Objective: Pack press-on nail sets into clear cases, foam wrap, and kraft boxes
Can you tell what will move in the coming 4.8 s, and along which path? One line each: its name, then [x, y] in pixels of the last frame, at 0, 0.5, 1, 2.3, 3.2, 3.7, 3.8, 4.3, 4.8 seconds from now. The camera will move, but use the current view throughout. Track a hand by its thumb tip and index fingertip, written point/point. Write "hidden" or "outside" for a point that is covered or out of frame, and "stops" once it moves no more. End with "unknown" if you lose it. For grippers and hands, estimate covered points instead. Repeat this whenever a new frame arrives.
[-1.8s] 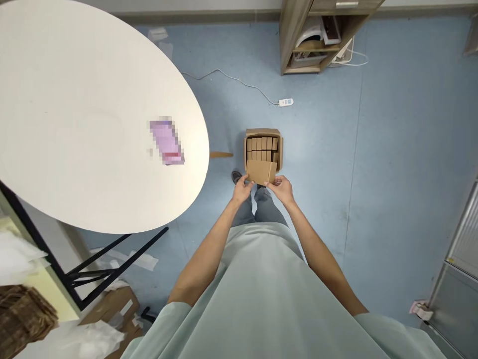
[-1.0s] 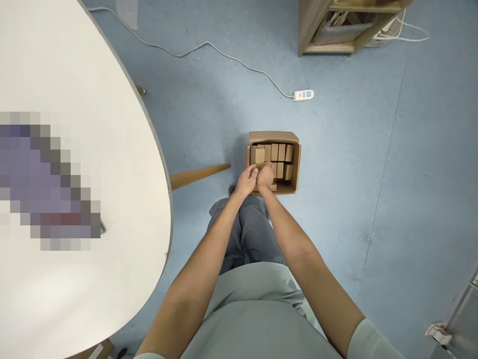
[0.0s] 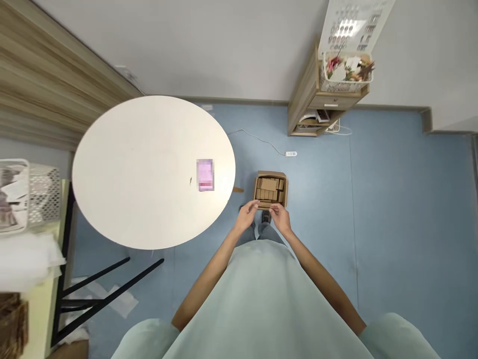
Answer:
left hand: [259, 203]/[260, 201] [231, 240]/[236, 228] [100, 343]/[122, 310] outside outside/[9, 226] outside outside outside outside
right hand: [268, 207]/[270, 207] [258, 223]/[258, 218] [148, 299]/[161, 282] outside outside outside outside outside outside

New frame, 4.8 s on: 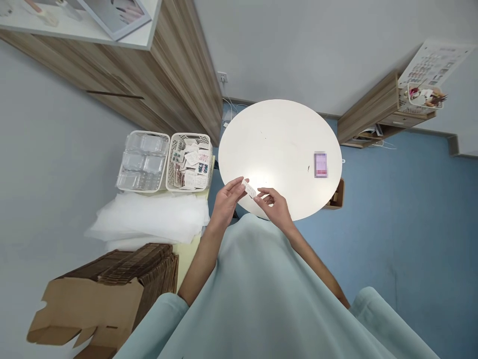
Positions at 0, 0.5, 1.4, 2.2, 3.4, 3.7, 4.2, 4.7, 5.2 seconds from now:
press-on nail card: [249, 189] [246, 190] [238, 188] [240, 186] [245, 195] [246, 192] stops
left hand: [244, 185]/[245, 178] [234, 185]/[235, 182] [229, 184]/[234, 175] [225, 182]/[226, 180] [234, 197]/[236, 201] [240, 197]/[237, 199] [240, 197]/[242, 196] [237, 191]/[242, 192] [245, 191]/[251, 191]
right hand: [254, 197]/[256, 192] [254, 195]/[254, 200] [237, 199]/[243, 199] [245, 191]/[249, 196] [244, 209]/[248, 186] [242, 209]/[243, 179] [241, 205]/[240, 176] [246, 206]/[257, 170] [242, 204]/[251, 168]

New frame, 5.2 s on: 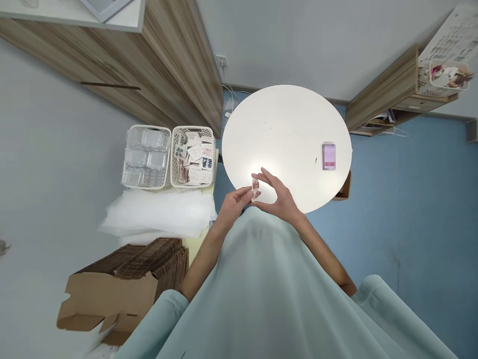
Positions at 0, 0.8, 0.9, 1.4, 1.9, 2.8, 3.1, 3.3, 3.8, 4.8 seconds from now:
press-on nail card: [255, 188] [243, 184] stops
clear plastic case: hidden hidden hidden hidden [125, 177] [142, 179] [182, 182] [213, 184] [252, 191] [258, 200]
left hand: [254, 189]/[259, 188] [226, 183]/[230, 185] [220, 184]/[225, 185] [182, 180]/[187, 178] [137, 176]/[120, 172] [153, 181]/[136, 172] [191, 186]/[179, 171] [219, 191]/[207, 172] [255, 203]/[248, 174] [252, 200]/[252, 186]
right hand: [251, 203]/[260, 165] [244, 190]/[238, 168] [244, 189]/[238, 169] [225, 183]/[222, 160] [198, 183]/[196, 161] [204, 190]/[203, 170] [205, 199]/[200, 170] [217, 199]/[212, 169] [251, 203]/[255, 175] [264, 210]/[260, 188]

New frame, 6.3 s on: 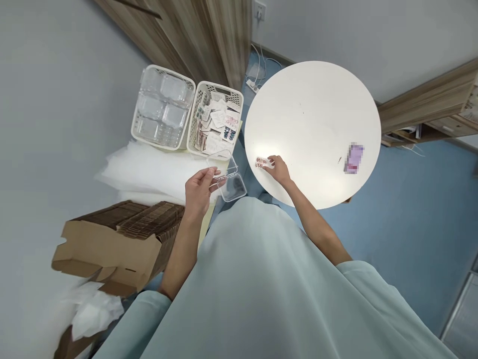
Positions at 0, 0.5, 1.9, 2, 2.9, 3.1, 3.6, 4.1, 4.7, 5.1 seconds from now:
press-on nail card: [263, 163] [260, 163] [277, 187] [277, 188] [283, 198] [285, 197] [289, 192] [290, 185] [285, 179] [274, 169]
clear plastic case: [230, 181] [214, 187] [288, 178] [288, 179] [288, 188] [291, 187] [294, 193] [295, 185] [288, 179] [275, 170]
left hand: [214, 168]/[216, 170] [200, 180]/[203, 181] [287, 163]/[278, 164] [286, 164]/[278, 164] [282, 179]/[280, 178] [283, 190]/[280, 187] [286, 188]/[282, 186] [291, 181]/[285, 180] [284, 185]/[276, 171] [272, 176]/[264, 164]
right hand: [263, 167]/[266, 160] [263, 166]/[265, 160] [290, 187]/[287, 183] [289, 187]/[286, 183] [301, 164]/[297, 171] [305, 162]/[299, 168] [310, 190]/[304, 184] [299, 199]/[298, 194] [293, 187]/[289, 191] [278, 178]/[278, 185]

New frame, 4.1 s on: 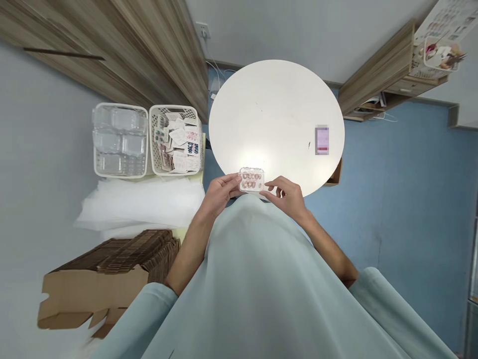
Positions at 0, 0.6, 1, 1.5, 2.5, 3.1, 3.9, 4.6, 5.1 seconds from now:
press-on nail card: [252, 181] [247, 176] [239, 170] [239, 174] stops
clear plastic case: [252, 179] [247, 175] [239, 171] stops
white foam sheet: hidden hidden hidden hidden [136, 206] [137, 205] [132, 206] [234, 161] [269, 157]
left hand: [244, 176]/[246, 177] [243, 182]/[239, 171] [237, 177]/[231, 168] [238, 178]/[233, 172] [173, 216]/[165, 209] [169, 213]/[173, 211] [157, 214]/[162, 209] [234, 180]/[236, 170] [266, 159]/[260, 162]
right hand: [260, 192]/[262, 188] [253, 182]/[256, 187] [244, 177]/[248, 184] [245, 178]/[246, 183] [197, 196]/[200, 195] [190, 202]/[193, 202] [197, 200]/[198, 200] [236, 161]/[240, 165] [276, 155]/[277, 158]

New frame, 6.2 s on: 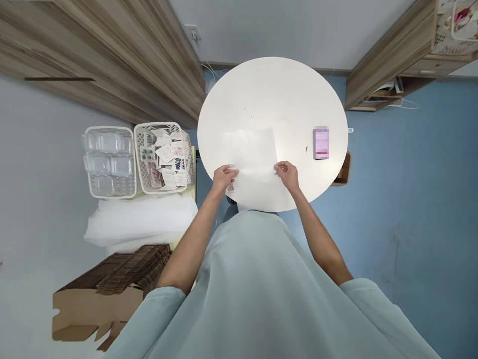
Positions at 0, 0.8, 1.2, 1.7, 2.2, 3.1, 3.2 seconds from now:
press-on nail card: [230, 186] [234, 185] [233, 180] [255, 183] [255, 183] [256, 193] [253, 192]
clear plastic case: [230, 186] [233, 185] [233, 180] [254, 183] [255, 183] [255, 193] [253, 192]
left hand: [240, 170]/[234, 167] [229, 193]/[233, 180] [229, 189]/[231, 174] [250, 189]/[255, 175] [248, 190]/[255, 178] [253, 199]/[256, 185] [252, 197]/[254, 184]
right hand: [275, 165]/[276, 167] [276, 162]/[279, 162] [277, 169]/[283, 161] [277, 187]/[281, 188] [276, 192]/[276, 194] [263, 193]/[264, 197] [257, 193]/[259, 197]

